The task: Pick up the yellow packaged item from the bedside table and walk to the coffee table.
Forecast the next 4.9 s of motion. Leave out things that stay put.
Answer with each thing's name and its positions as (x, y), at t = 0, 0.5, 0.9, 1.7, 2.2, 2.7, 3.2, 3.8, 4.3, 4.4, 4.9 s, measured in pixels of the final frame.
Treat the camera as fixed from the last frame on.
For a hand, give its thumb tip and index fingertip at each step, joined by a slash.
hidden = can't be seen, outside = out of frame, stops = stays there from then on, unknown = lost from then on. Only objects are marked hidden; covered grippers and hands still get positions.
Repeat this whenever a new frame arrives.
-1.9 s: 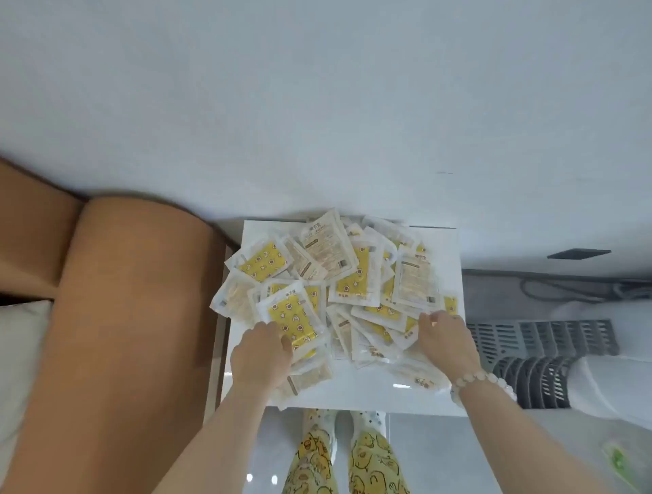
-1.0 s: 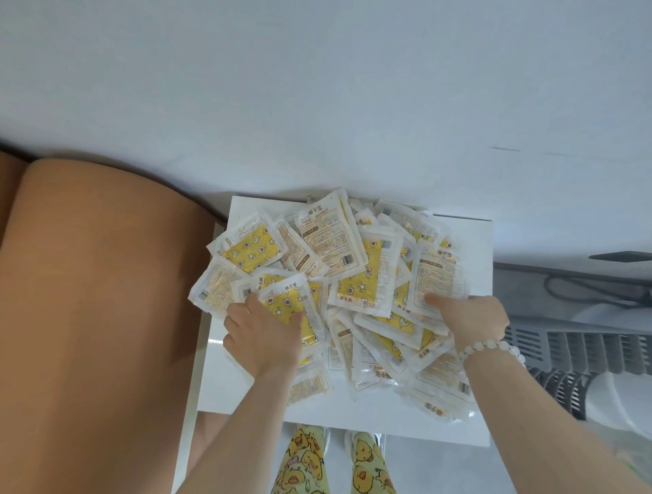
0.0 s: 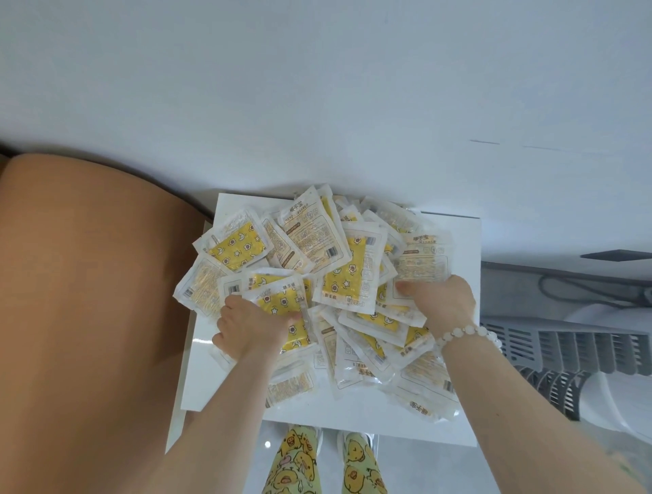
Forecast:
bunch of yellow packets: (282, 316) (273, 318) (243, 343) hidden hidden hidden hidden hidden hidden hidden hidden
bunch of yellow packets, label side up: (423, 273) (447, 293) (444, 316) outside hidden hidden hidden hidden hidden hidden hidden
left hand: (300, 308)/(237, 304) (291, 310)/(268, 326) (263, 327)/(234, 315) unknown
right hand: (396, 280)/(420, 283) (426, 299)/(437, 292) (406, 331)/(413, 311) outside unknown

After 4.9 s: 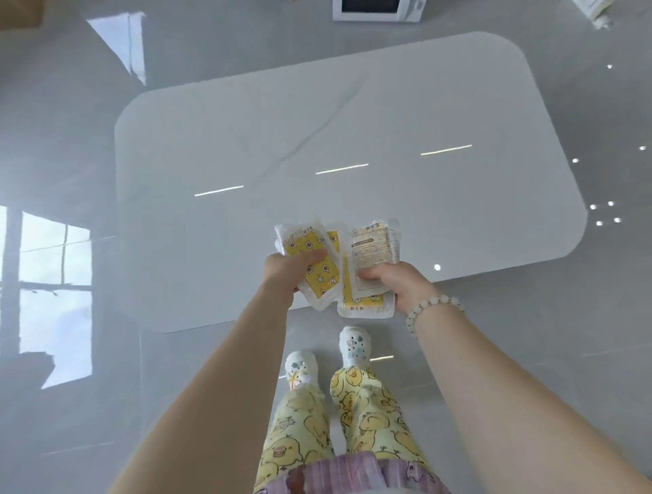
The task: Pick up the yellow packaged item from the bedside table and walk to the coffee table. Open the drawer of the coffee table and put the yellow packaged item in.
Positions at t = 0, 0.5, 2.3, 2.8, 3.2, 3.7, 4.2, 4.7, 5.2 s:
bunch of yellow packets: (313, 262) (307, 261) (304, 262) (304, 262) (300, 264) (303, 264) (319, 344) (300, 337) (298, 337)
bunch of yellow packets, label side up: (370, 267) (341, 254) (338, 252) (338, 252) (338, 252) (333, 260) (349, 346) (325, 334) (325, 329)
left hand: (326, 253)/(313, 254) (317, 255)/(310, 256) (312, 277)/(302, 255) (314, 270)/(300, 253) (314, 254)/(273, 257) (316, 259)/(292, 259) (323, 336)/(319, 333) (300, 332)/(295, 329) (296, 341)/(286, 336)
right hand: (354, 275)/(356, 268) (331, 260)/(336, 256) unknown

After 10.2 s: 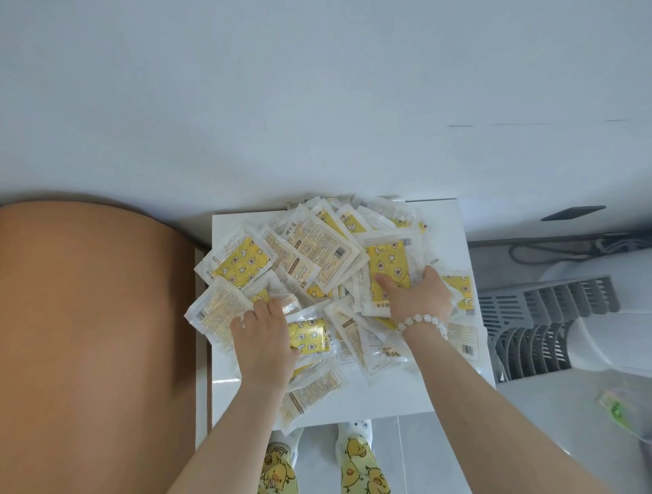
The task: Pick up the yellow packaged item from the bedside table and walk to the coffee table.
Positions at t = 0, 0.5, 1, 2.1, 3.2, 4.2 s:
bunch of yellow packets: (301, 335) (296, 342) (421, 320) hidden hidden hidden
bunch of yellow packets: (390, 272) (432, 286) (632, 419) hidden hidden hidden
left hand: (302, 340)/(273, 295) (302, 360)/(272, 323) (446, 368)/(403, 325) unknown
right hand: (379, 269)/(413, 275) (421, 279)/(459, 286) (616, 399)/(605, 408) unknown

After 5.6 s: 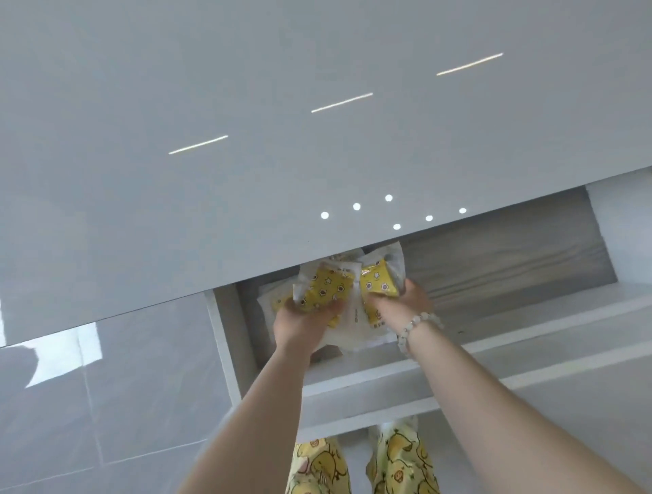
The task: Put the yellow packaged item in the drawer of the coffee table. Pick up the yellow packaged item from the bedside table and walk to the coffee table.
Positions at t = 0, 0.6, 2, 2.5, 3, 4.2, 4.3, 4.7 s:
left hand: (338, 295)/(311, 299) (319, 318)/(279, 320) unknown
right hand: (360, 292)/(383, 284) (384, 299)/(408, 287) unknown

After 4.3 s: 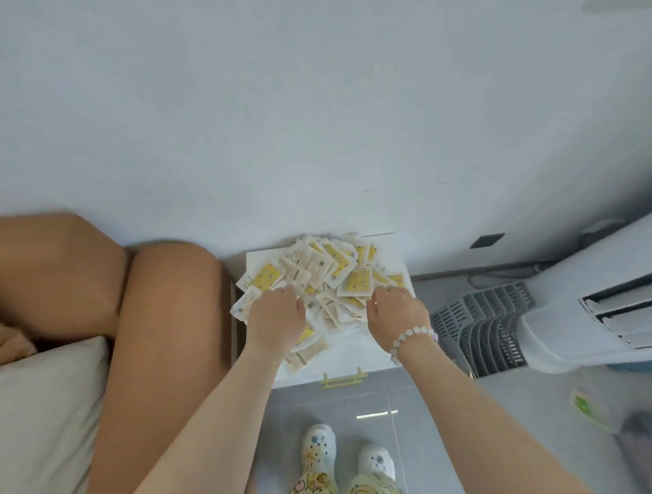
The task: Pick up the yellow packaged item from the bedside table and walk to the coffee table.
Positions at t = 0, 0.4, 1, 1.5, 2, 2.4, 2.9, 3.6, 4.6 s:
bunch of yellow packets: (305, 332) (305, 332) (297, 320) (301, 319) (302, 310) (296, 269) (357, 249) outside hidden
bunch of yellow packets: (358, 281) (358, 281) (360, 284) (367, 287) (378, 285) (390, 274) (437, 282) outside hidden
left hand: (297, 291)/(290, 301) (293, 320)/(288, 319) (304, 323)/(273, 324) (312, 318)/(273, 322) (309, 313)/(290, 313) (304, 271)/(283, 271) (368, 247)/(350, 253) outside unknown
right hand: (372, 291)/(376, 295) (356, 283)/(370, 279) (347, 282)/(383, 281) (357, 288)/(373, 294) (369, 285)/(386, 294) (377, 267)/(395, 282) (425, 270)/(439, 292) outside unknown

